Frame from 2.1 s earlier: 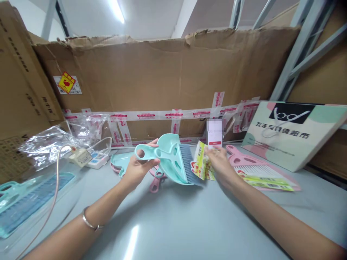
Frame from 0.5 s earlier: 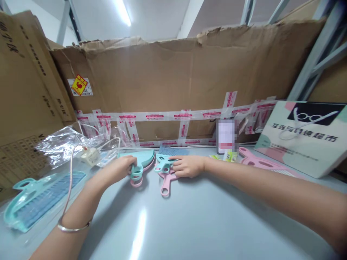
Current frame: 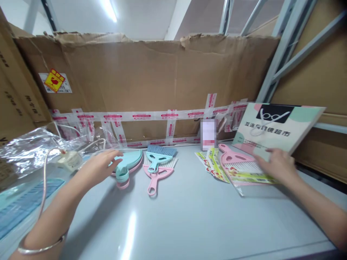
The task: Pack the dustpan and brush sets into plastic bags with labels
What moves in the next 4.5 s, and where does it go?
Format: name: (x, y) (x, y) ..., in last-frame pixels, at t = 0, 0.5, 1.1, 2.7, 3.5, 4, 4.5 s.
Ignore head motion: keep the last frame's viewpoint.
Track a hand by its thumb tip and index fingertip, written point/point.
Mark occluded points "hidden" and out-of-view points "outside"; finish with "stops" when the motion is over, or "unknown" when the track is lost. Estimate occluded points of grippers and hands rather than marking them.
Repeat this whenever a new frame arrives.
pink dustpan: (243, 165) (240, 154) (144, 154) (161, 159) (126, 162) (135, 202) (139, 199)
pink brush with white bristles: (240, 161) (237, 149) (138, 149) (159, 156) (175, 150) (173, 164) (162, 191)
green and yellow paper label: (250, 177) (246, 164) (152, 161) (207, 158) stops
clear plastic bag: (250, 173) (248, 164) (151, 160) (66, 149) stops
left hand: (121, 160)/(122, 159) (123, 151)/(124, 149) (129, 152)/(122, 150) (114, 141)/(106, 126) (94, 141)/(98, 132) (131, 157)/(139, 153) (144, 158)/(149, 160)
right hand: (246, 156)/(257, 156) (255, 147)/(261, 150) (172, 148)/(174, 148) (177, 159)/(177, 159) (183, 145)/(185, 145) (187, 146)/(190, 152) (175, 166)/(179, 156)

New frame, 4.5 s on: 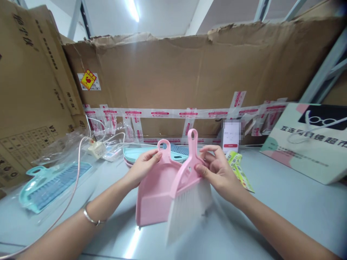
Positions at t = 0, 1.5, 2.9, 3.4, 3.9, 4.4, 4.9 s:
pink dustpan: (158, 189) hidden (184, 199) (183, 198) (178, 198) (178, 199) (178, 196)
pink brush with white bristles: (189, 184) hidden (182, 190) (182, 190) (177, 189) stops
right hand: (197, 163)/(201, 155) (136, 196)/(127, 190) (180, 162)/(174, 165) (179, 160)/(175, 165) (226, 154)/(234, 156) (236, 156)/(240, 158) (232, 158)/(238, 161)

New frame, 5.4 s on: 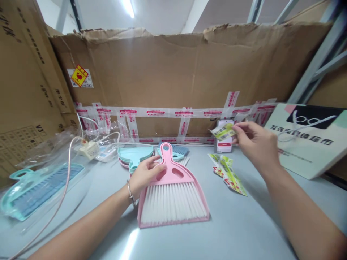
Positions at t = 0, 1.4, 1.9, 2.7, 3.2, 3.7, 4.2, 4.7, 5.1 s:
pink dustpan: (172, 191) (164, 160) (177, 156) (189, 145) (199, 139) (191, 159) (191, 172) (198, 170) (190, 179)
pink brush with white bristles: (170, 183) (159, 152) (173, 148) (185, 138) (195, 132) (186, 155) (184, 166) (190, 167) (181, 174)
green and yellow paper label: (223, 131) (168, 158) (182, 154) (198, 144) (207, 137) (197, 155) (198, 166) (206, 169) (197, 175)
clear plastic bag: (91, 137) (91, 137) (91, 137) (92, 139) (138, 136) (130, 165) (115, 153) (132, 169) (149, 168)
left hand: (167, 164)/(162, 157) (163, 158)/(158, 146) (132, 133)/(133, 133) (111, 135)/(106, 131) (113, 144)/(117, 145) (120, 156)/(111, 163) (105, 155)/(109, 155) (116, 167)/(111, 176) (134, 149)/(143, 156)
right hand: (230, 127)/(229, 128) (188, 155)/(193, 152) (185, 158)/(183, 157) (197, 149)/(196, 142) (204, 143)/(206, 133) (201, 157)/(196, 151) (200, 164)/(194, 162) (208, 164)/(201, 163) (198, 170)/(190, 169)

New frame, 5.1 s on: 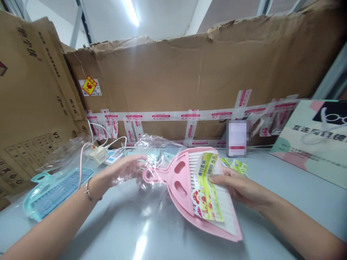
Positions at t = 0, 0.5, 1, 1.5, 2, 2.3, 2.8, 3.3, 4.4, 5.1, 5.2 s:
pink dustpan: (200, 188) (189, 169) (185, 183) (185, 183) (182, 187) (185, 179) (181, 176) (178, 175) (176, 164) (175, 151) (176, 154)
pink brush with white bristles: (190, 182) (183, 161) (179, 173) (181, 172) (180, 175) (183, 171) (181, 169) (176, 167) (174, 159) (174, 144) (175, 146)
green and yellow paper label: (207, 186) (194, 169) (187, 185) (185, 182) (183, 183) (185, 179) (181, 177) (179, 181) (178, 166) (177, 158) (178, 158)
clear plastic bag: (155, 177) (168, 160) (179, 171) (183, 177) (182, 181) (184, 174) (181, 174) (179, 175) (177, 166) (176, 154) (177, 156)
left hand: (140, 155)/(149, 162) (171, 177)/(167, 159) (172, 184)/(164, 166) (175, 187)/(168, 167) (166, 176)/(164, 172) (172, 189)/(168, 168) (168, 180)/(165, 173) (169, 188)/(162, 172) (162, 179)/(166, 174) (157, 177)/(158, 177) (155, 176)/(158, 176)
right hand: (208, 179)/(199, 176) (199, 171)/(195, 166) (208, 163)/(206, 158) (196, 178)/(190, 172) (194, 181)/(187, 176) (196, 180)/(189, 177) (207, 193)/(188, 168) (198, 185)/(197, 186) (203, 198)/(194, 164) (205, 175)/(205, 176) (207, 175)/(206, 177)

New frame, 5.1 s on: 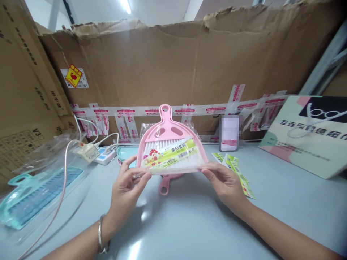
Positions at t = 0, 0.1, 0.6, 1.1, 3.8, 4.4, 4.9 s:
teal dustpan: (129, 154) (129, 154) (129, 154) (129, 154) (158, 177) (174, 196) (179, 199)
pink dustpan: (169, 147) (170, 150) (173, 152) (169, 164) (296, 182) stops
pink brush with white bristles: (168, 139) (169, 142) (170, 146) (166, 156) (286, 174) stops
green and yellow paper label: (171, 154) (171, 155) (174, 160) (173, 171) (306, 187) stops
clear plastic bag: (170, 150) (171, 152) (174, 157) (170, 167) (309, 190) stops
left hand: (149, 175)/(151, 175) (148, 174)/(151, 174) (150, 176)/(145, 185) (159, 177)/(143, 163) (117, 165)/(131, 169) (142, 173)/(146, 156) (159, 182)/(166, 167)
right hand: (199, 171)/(199, 171) (201, 171)/(200, 173) (201, 169)/(211, 177) (190, 172)/(191, 161) (213, 137)/(212, 133) (185, 177)/(180, 167) (195, 184)/(191, 178)

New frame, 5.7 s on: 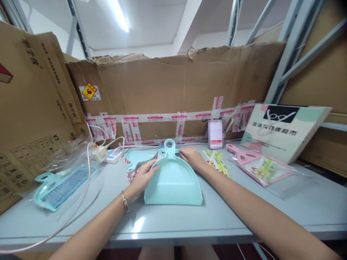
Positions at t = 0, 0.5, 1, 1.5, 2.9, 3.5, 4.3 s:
teal brush with blue bristles: (172, 151) (198, 124) (170, 167) (172, 170) (170, 171) (174, 174) (173, 174)
left hand: (161, 166)/(163, 160) (159, 163)/(162, 158) (156, 158)/(160, 161) (164, 164)/(165, 160) (161, 163)/(162, 155) (164, 166)/(166, 158) (164, 165)/(165, 158)
right hand: (181, 154)/(178, 153) (210, 126)/(206, 127) (180, 159)/(178, 159) (182, 160)/(182, 161) (175, 159)/(171, 158) (171, 153)/(172, 160) (201, 150)/(201, 149)

